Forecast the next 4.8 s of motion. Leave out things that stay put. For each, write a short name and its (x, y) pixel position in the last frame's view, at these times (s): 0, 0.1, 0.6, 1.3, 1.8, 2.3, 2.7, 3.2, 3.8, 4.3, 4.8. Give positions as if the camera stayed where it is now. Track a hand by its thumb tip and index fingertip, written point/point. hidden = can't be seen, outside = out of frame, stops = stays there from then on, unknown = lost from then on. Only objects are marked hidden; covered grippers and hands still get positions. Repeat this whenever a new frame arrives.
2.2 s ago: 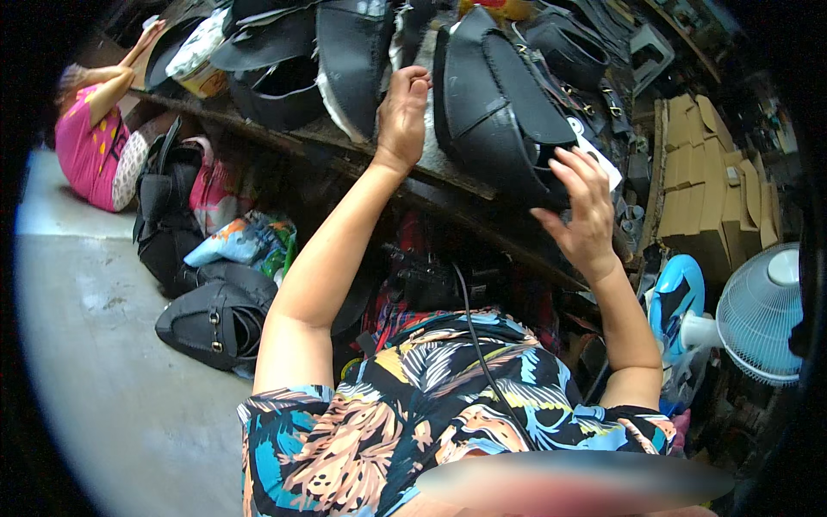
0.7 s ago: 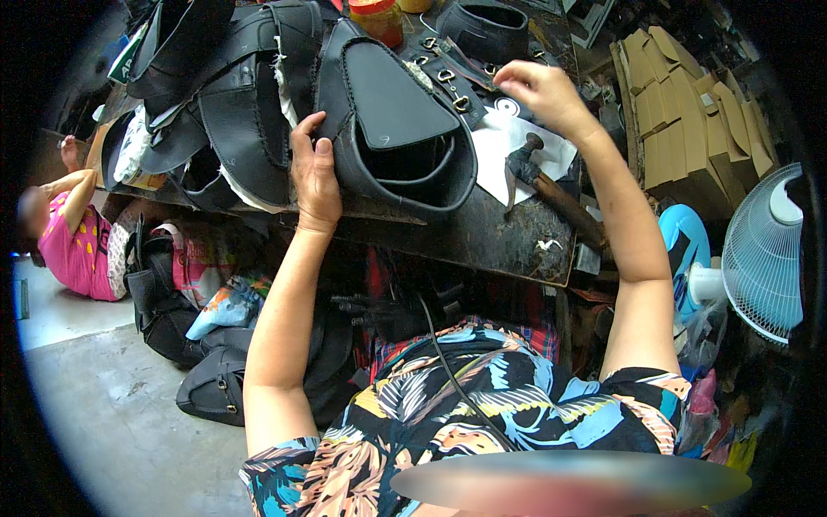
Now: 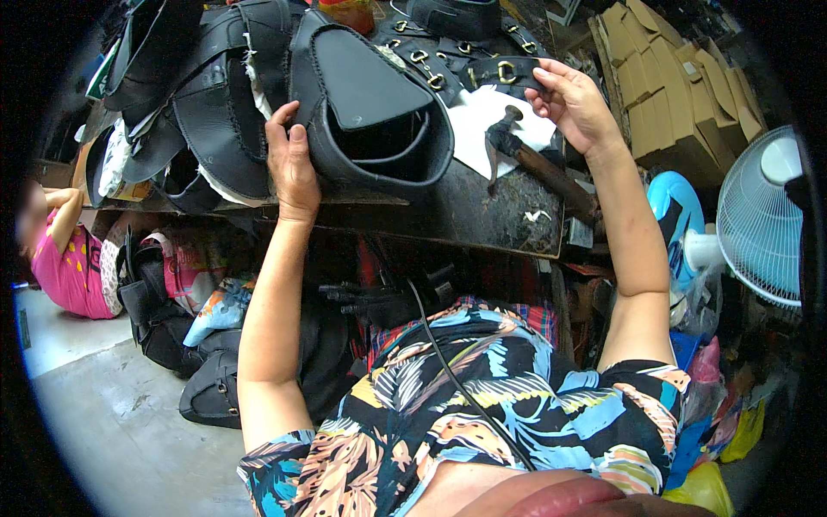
black strap with gold horsebit buckle: (491, 74) (492, 99) (486, 109) (477, 118) stops
black strap with gold horsebit buckle: (478, 49) (478, 49) (478, 49) (478, 49) (473, 52) (522, 117) (508, 127) stops
black strap with gold horsebit buckle: (408, 28) (408, 28) (408, 28) (408, 28) (408, 28) (408, 28) (408, 28) (408, 28) (408, 28) (417, 30) (424, 21)
claw hammer with wooden handle: (530, 160) (530, 160) (530, 160) (537, 166) (528, 182) stops
right hand: (538, 72)/(528, 67) (530, 79)/(516, 75) (527, 84)/(508, 75) (530, 179)/(538, 152) (463, 83)/(477, 79) (543, 91)/(542, 89) (490, 70)/(490, 64) (437, 58)/(445, 46) (435, 59)/(441, 45) (436, 62)/(442, 35) (447, 31)/(459, 18)

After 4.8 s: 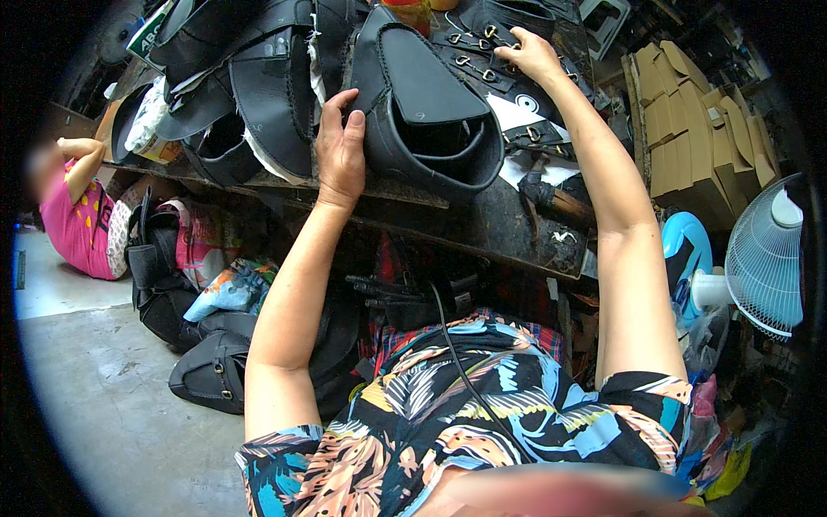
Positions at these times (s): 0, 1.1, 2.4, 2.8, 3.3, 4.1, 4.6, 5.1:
black leather loafer upper: hidden (422, 109) (483, 114) (394, 161) (411, 169) (422, 183) (424, 182) (424, 176)
stack of black loafer uppers: hidden (447, 146) hidden (454, 98) (455, 105) stops
black strap with gold horsebit buckle: (474, 37) (517, 52) (627, 202) (531, 170) (518, 129) (470, 177) stops
right hand: (495, 50)/(506, 39) (523, 62)/(509, 55) (581, 197)/(599, 170) (537, 189)/(518, 147) (518, 130)/(494, 116) (465, 162)/(473, 168) (467, 158)/(482, 168) (461, 155)/(478, 166)

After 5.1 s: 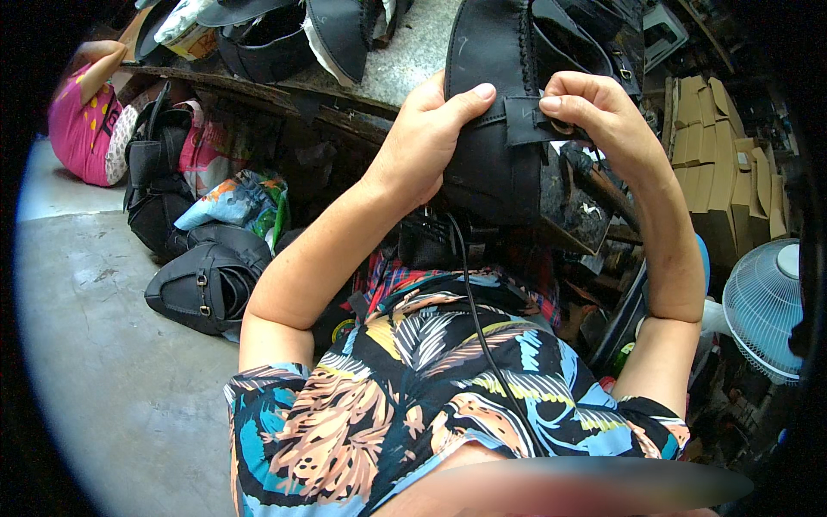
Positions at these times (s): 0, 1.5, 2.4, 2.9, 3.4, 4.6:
black leather loafer upper: (494, 110) (491, 115) (483, 118) (466, 106) (457, 100) (490, 130)
black strap with gold horsebit buckle: (547, 120) (544, 129) (523, 111) (507, 103) (492, 105) (454, 144)
left hand: (491, 87)/(503, 79) (515, 119)/(507, 98) (496, 102)/(489, 82) (467, 115)/(456, 82) (421, 87)/(435, 72) (457, 135)/(456, 123)
right hand: (538, 101)/(548, 119) (536, 110)/(543, 129) (494, 129)/(507, 120) (497, 122)/(511, 114) (550, 70)/(523, 54) (503, 168)/(516, 113)

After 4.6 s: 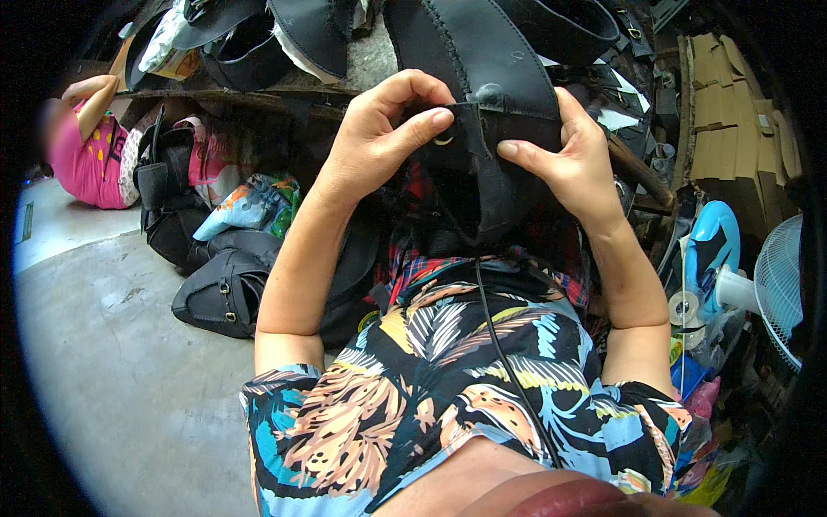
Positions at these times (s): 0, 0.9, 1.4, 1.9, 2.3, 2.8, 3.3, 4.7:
black leather loafer upper: (485, 110) (472, 107) (477, 108) (473, 101) (471, 105) stops
left hand: (449, 119)/(447, 106) (463, 104)/(457, 100) (469, 101)/(456, 101) (467, 98)/(453, 102) stops
right hand: (503, 149)/(512, 88) (506, 123)/(504, 85) (510, 119)/(500, 81) (509, 113)/(501, 75) (506, 111)/(500, 74) (506, 117)/(498, 80) stops

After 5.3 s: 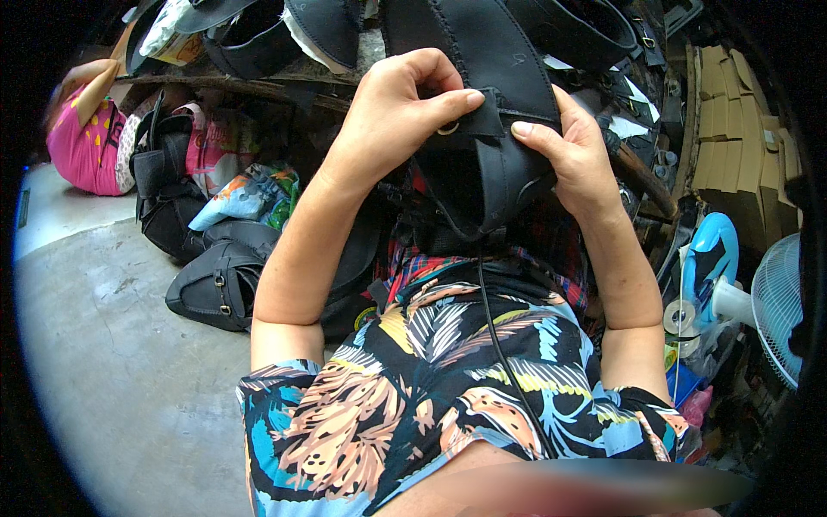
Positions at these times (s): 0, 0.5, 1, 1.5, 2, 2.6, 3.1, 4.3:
black strap with gold horsebit buckle: (459, 121) (456, 115) (464, 116) (470, 123) (471, 120) (469, 118) (474, 120) (480, 96)
left hand: (478, 100)/(456, 99) (478, 93)/(454, 93) (480, 94)/(451, 95) (483, 97)/(454, 96) (481, 94)/(454, 92) (481, 93)/(456, 91) (484, 93)/(455, 94) (396, 68)/(393, 52)
right hand: (516, 124)/(506, 89) (515, 117)/(503, 79) (513, 116)/(497, 79) (515, 106)/(501, 94) (502, 101)/(494, 85) (516, 83)/(498, 77) (501, 128)/(493, 97) (562, 92)/(534, 73)

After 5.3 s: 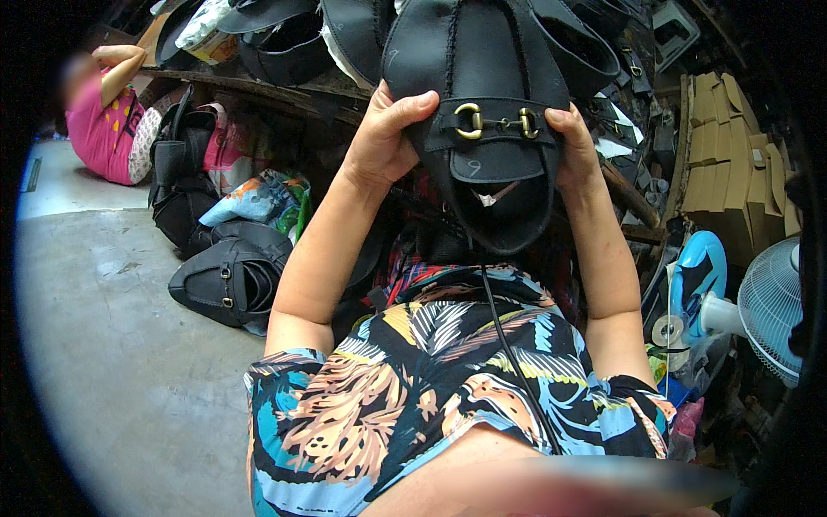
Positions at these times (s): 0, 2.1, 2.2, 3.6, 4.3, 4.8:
black strap with gold horsebit buckle: (498, 123) (508, 104) (510, 107) (497, 108) (493, 112) (497, 107)
left hand: (428, 96)/(438, 67) (448, 116)/(453, 97) (455, 121)/(460, 101) (480, 96)/(483, 93) (480, 102)/(481, 97) (481, 111)/(479, 95)
right hand: (548, 112)/(526, 96) (554, 90)/(561, 57) (552, 91)/(568, 53) (502, 138)/(500, 121) (494, 130)/(496, 120) (506, 144)/(487, 130)

